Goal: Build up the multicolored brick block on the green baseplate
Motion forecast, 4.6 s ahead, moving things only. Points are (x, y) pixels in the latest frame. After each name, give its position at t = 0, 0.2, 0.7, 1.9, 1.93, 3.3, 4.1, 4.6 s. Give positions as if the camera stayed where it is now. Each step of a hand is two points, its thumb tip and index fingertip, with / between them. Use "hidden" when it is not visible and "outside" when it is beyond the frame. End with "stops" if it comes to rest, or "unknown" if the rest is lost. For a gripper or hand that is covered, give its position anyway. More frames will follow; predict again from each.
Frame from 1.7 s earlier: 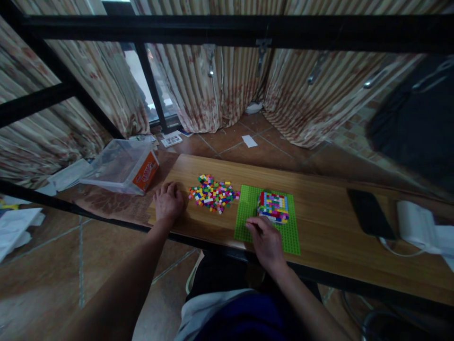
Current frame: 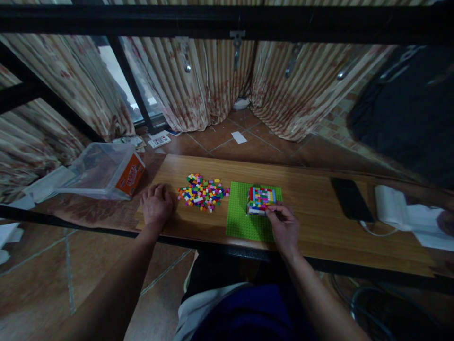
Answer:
right hand: (268, 209)/(268, 210) (270, 211)/(271, 208) (272, 206)/(273, 205) (211, 211)/(208, 213) (211, 211)/(208, 213) (267, 210)/(259, 203) (271, 206)/(274, 199) (267, 205)/(274, 199)

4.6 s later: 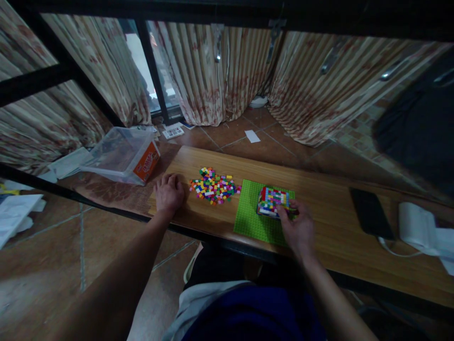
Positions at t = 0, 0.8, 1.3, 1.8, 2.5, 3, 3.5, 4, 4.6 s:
small green brick: hidden hidden (226, 198) (238, 212) (272, 211) (274, 208) (273, 209) hidden hidden
right hand: (279, 206)/(287, 202) (266, 209)/(263, 203) (229, 201)/(225, 200) (240, 214)/(233, 210) (276, 215)/(273, 212) (275, 211)/(275, 209) (274, 210)/(275, 208) (287, 214)/(287, 211) (242, 207)/(235, 201)

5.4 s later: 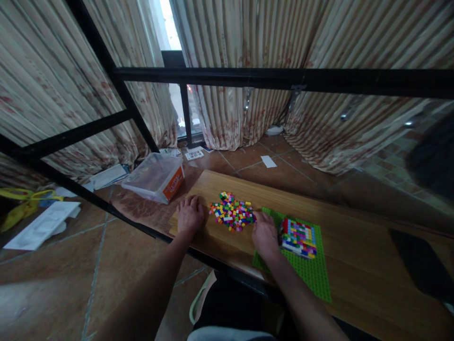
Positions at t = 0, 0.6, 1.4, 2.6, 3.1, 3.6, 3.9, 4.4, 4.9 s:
small lavender brick: hidden hidden hidden hidden hidden (237, 205) (236, 205) (240, 207) (244, 226)
right hand: (259, 225)/(251, 215) (255, 209)/(250, 204) (250, 207)/(246, 208) (243, 205)/(240, 205) (237, 207)/(244, 207) (238, 207)/(239, 206) (237, 208)/(236, 207) (237, 209)/(236, 210) (246, 225)/(242, 229)

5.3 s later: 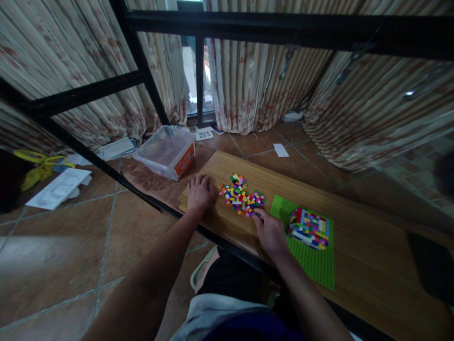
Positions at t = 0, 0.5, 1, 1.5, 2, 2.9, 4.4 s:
small teal brick: hidden (265, 218) (265, 218) (261, 207) hidden hidden hidden
right hand: (254, 215)/(250, 213) (261, 218)/(255, 213) (263, 217)/(259, 215) (260, 209)/(257, 207) (267, 207)/(260, 204) (240, 204)/(236, 205) (239, 204)/(237, 204)

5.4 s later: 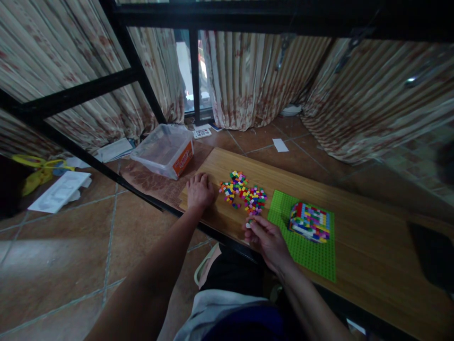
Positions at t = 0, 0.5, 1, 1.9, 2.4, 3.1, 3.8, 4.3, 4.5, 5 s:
small white brick: (248, 225) (249, 226) (245, 210) (256, 218) (263, 223) (332, 242) (327, 235) (325, 234) (324, 234) hidden
right hand: (250, 221)/(247, 221) (250, 221)/(248, 221) (245, 204)/(240, 205) (244, 197)/(238, 197) (267, 220)/(258, 219) (333, 241)/(327, 238) (325, 236)/(326, 231) (325, 234)/(325, 230) (324, 234)/(325, 230) (340, 238)/(340, 233)

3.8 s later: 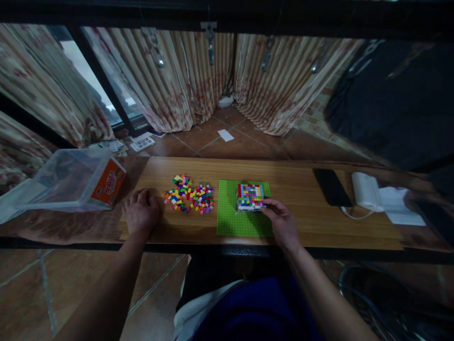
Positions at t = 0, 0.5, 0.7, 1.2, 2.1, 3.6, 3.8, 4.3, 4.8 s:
small blue brick: hidden hidden hidden hidden (210, 210) (253, 209) (250, 207) stops
right hand: (261, 207)/(262, 203) (261, 206)/(262, 202) (261, 206)/(262, 202) (270, 205)/(271, 200) (214, 215)/(209, 211) (255, 213)/(253, 209) (252, 210)/(251, 205) stops

